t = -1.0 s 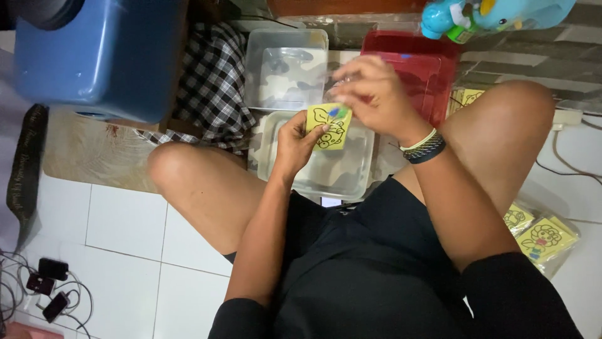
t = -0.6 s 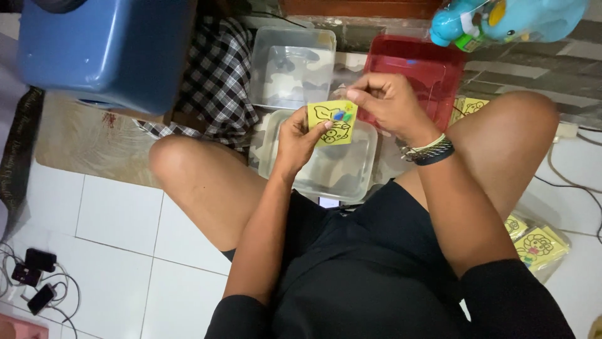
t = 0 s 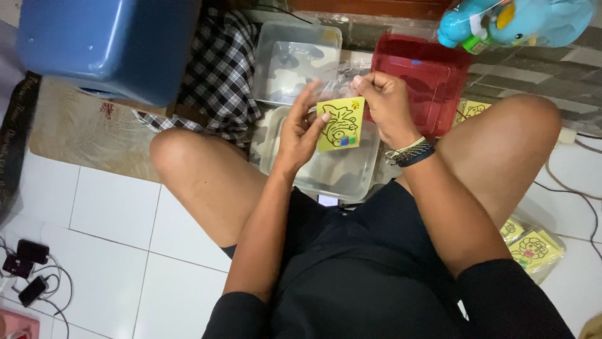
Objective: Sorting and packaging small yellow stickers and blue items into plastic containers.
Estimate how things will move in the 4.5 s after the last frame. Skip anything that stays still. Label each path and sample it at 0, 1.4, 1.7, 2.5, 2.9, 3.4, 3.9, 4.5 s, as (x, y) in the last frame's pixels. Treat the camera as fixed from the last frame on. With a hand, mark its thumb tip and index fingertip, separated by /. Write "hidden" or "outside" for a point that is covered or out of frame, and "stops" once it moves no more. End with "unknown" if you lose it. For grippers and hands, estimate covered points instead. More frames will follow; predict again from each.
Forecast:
yellow fish picture card in clear bag with small colored pieces: (340, 123) (330, 119) (326, 118) (457, 237) (500, 277) (477, 220) hidden hidden
left hand: (325, 116)/(314, 86) (311, 111)/(310, 109) (304, 105)/(301, 109) (302, 102)/(303, 103) (300, 111)/(301, 110) (290, 103)/(289, 100) (311, 116)/(309, 111) (249, 107)/(252, 120)
right hand: (356, 79)/(356, 87) (344, 95)/(348, 94) (341, 103)/(346, 99) outside (517, 288)/(518, 283) (470, 221)/(484, 217) (513, 190)/(509, 195) (508, 171)/(503, 170)

